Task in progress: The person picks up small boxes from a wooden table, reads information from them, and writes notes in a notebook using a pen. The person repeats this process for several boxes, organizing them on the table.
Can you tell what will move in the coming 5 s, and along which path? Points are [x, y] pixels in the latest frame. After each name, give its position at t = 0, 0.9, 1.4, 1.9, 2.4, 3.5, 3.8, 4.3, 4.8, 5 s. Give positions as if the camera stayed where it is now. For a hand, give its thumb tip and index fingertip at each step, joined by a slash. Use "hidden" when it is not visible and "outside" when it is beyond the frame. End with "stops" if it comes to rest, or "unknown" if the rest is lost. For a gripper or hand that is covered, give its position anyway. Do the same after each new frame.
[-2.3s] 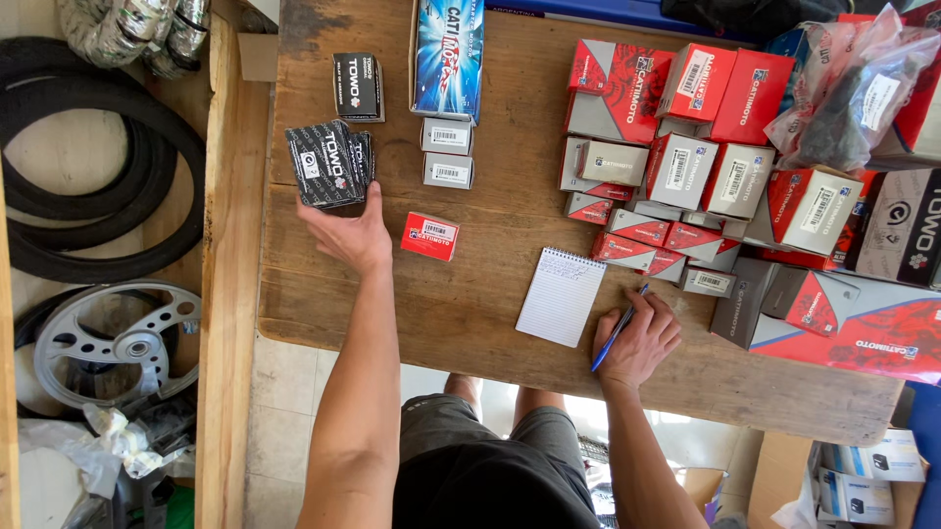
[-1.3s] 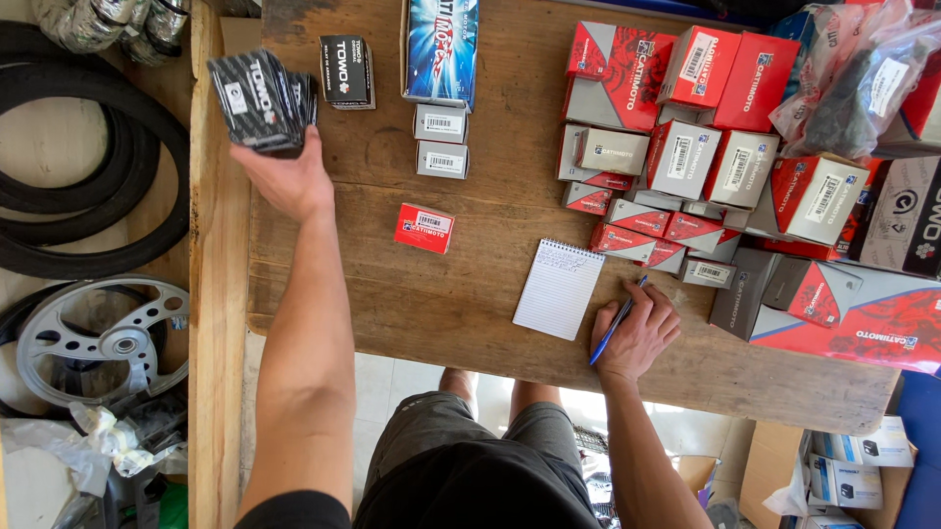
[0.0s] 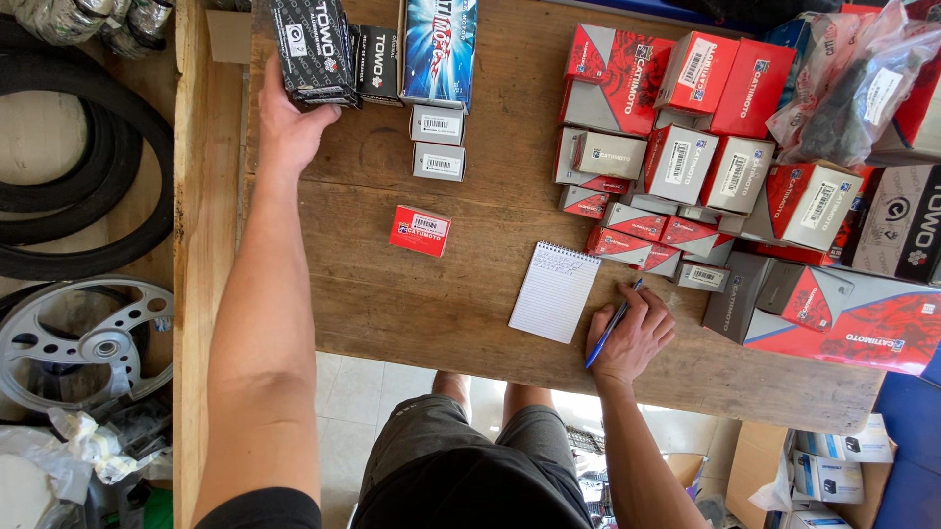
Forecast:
small red box with barcode label: [419, 231] [419, 231] [419, 231] [362, 178] [361, 172] [400, 226] [497, 210] [526, 197] [522, 162] [496, 163]
left hand: [333, 113]/[286, 47] [459, 184]/[395, 105] [420, 268]/[397, 198] [354, 211]/[336, 158] [356, 202]/[328, 149] [400, 256]/[378, 211] [487, 239]/[473, 186] [532, 241]/[521, 227] [511, 174]/[516, 143] [545, 248]/[547, 226]

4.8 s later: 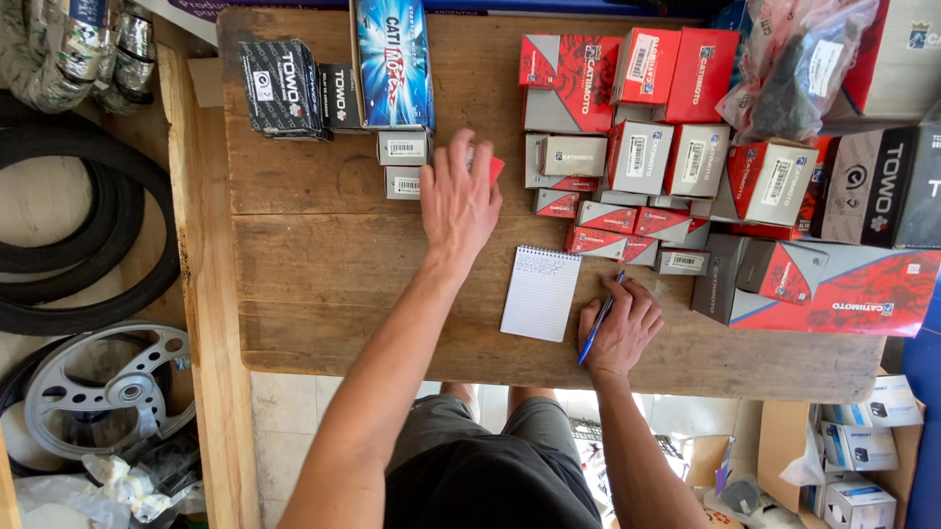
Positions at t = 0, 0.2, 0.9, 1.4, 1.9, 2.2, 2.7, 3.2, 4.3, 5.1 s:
small red box with barcode label: [493, 170] [467, 175] [462, 117] [454, 88] [453, 78] [457, 67] stops
left hand: [484, 183]/[484, 153] [526, 251]/[525, 230] [490, 155]/[486, 160] [507, 189]/[509, 162] [485, 166]/[473, 132] [504, 225]/[499, 205] [437, 231]/[424, 204] [488, 302]/[488, 278] [488, 296]/[487, 278] [551, 181]/[550, 119]

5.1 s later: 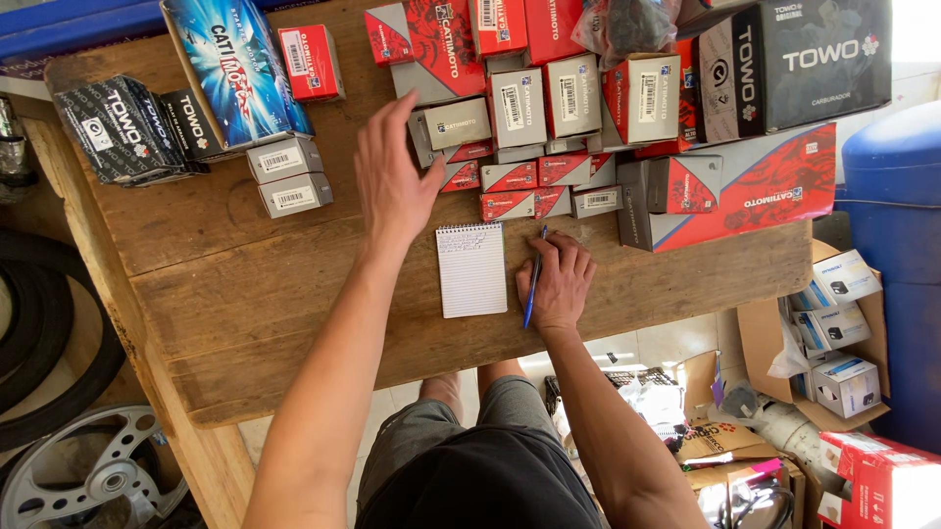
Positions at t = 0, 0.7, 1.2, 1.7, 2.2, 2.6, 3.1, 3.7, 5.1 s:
small cream-grey box with barcode label: [454, 123] [428, 177] [426, 189] [411, 192] [407, 206] [405, 219] [379, 246] stops
blue ballpoint pen: [535, 276] [533, 276] [534, 276] [533, 275] [535, 276] [535, 276] [539, 277] [531, 294] [489, 277]
left hand: [440, 158]/[411, 94] [384, 158]/[414, 155] [388, 185]/[407, 163] [384, 197]/[383, 173] [378, 211]/[378, 187] [388, 222]/[375, 198] [385, 268]/[356, 232] [377, 261]/[358, 232] [371, 263]/[357, 233]
right hand: [530, 266]/[536, 241] [527, 263]/[532, 240] [528, 263]/[531, 241] [527, 263]/[532, 241] [529, 263]/[533, 241] [529, 265]/[533, 243] [530, 265]/[534, 243] [505, 262]/[509, 253] [447, 258]/[458, 261]

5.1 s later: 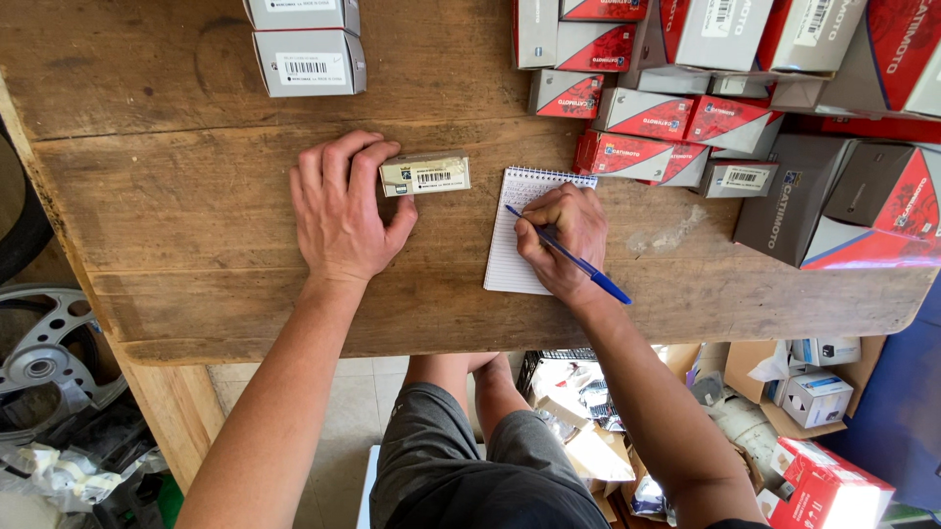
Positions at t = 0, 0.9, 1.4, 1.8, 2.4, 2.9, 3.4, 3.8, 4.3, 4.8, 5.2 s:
blue ballpoint pen: [569, 254] [569, 255] [572, 256] [574, 255] [574, 256] [578, 257] [598, 257] [588, 254] stops
right hand: [516, 216]/[528, 222] [519, 214]/[531, 223] [521, 215]/[533, 224] [526, 213]/[536, 224] [524, 214]/[537, 225] [529, 213]/[541, 225] [545, 219]/[557, 225] [535, 217]/[546, 223] stops

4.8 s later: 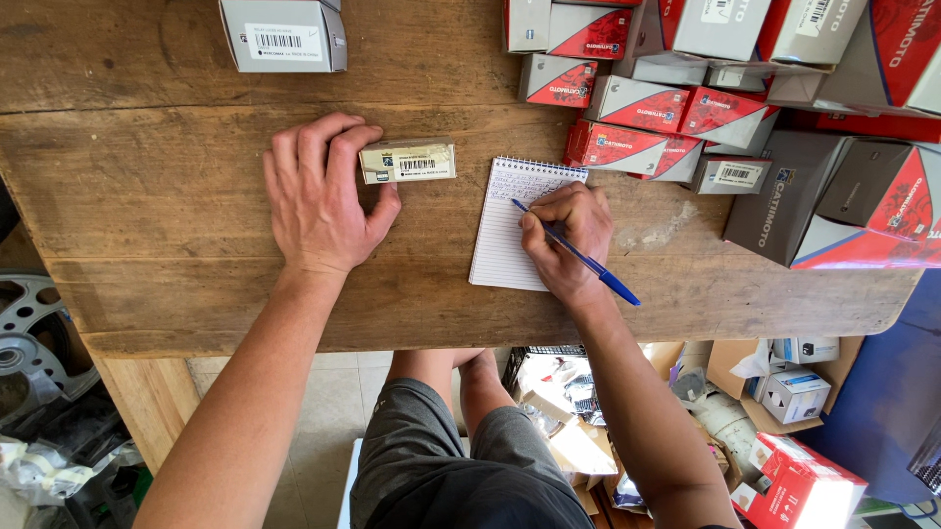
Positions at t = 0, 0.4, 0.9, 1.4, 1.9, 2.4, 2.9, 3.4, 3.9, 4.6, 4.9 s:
blue ballpoint pen: [575, 251] [578, 252] [579, 253] [582, 255] [607, 258] [583, 254] [584, 254] [613, 257] [602, 241] stops
right hand: [524, 210]/[536, 218] [524, 210]/[538, 219] [529, 210]/[540, 221] [530, 212]/[544, 223] [558, 215]/[566, 219] [553, 203]/[572, 204] [554, 201]/[569, 204] [569, 207]/[587, 207] [539, 208]/[553, 212] stops

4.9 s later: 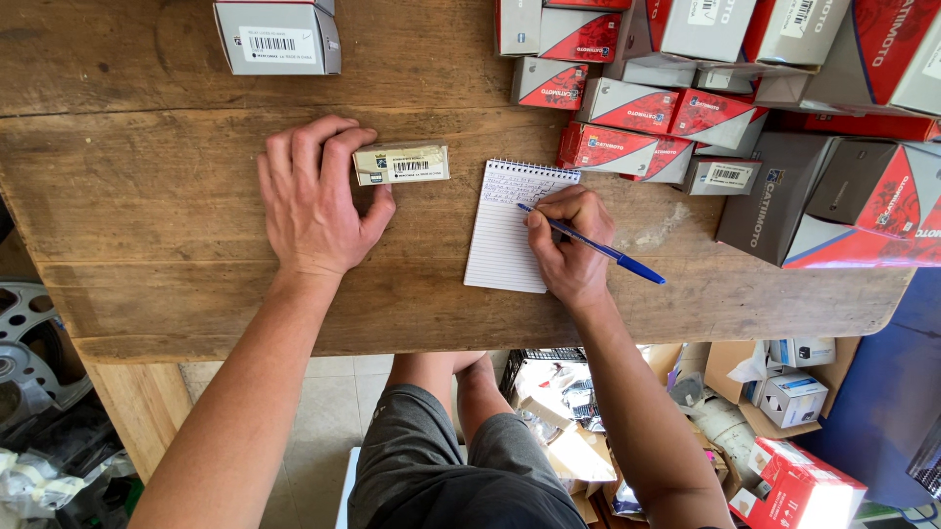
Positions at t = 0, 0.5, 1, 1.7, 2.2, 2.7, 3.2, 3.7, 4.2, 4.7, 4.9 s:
blue ballpoint pen: [591, 242] [591, 243] [589, 243] [591, 244] [594, 244] [593, 244] [601, 245] [596, 245] [618, 249] [611, 252] [610, 252]
right hand: [531, 210]/[544, 214] [532, 210]/[545, 215] [533, 207]/[546, 215] [534, 209]/[546, 216] [537, 209]/[551, 216] [537, 210]/[550, 216] [546, 208]/[558, 215] [542, 210]/[557, 217] [562, 209]/[572, 212] [556, 215]/[567, 218] [556, 214]/[566, 220]

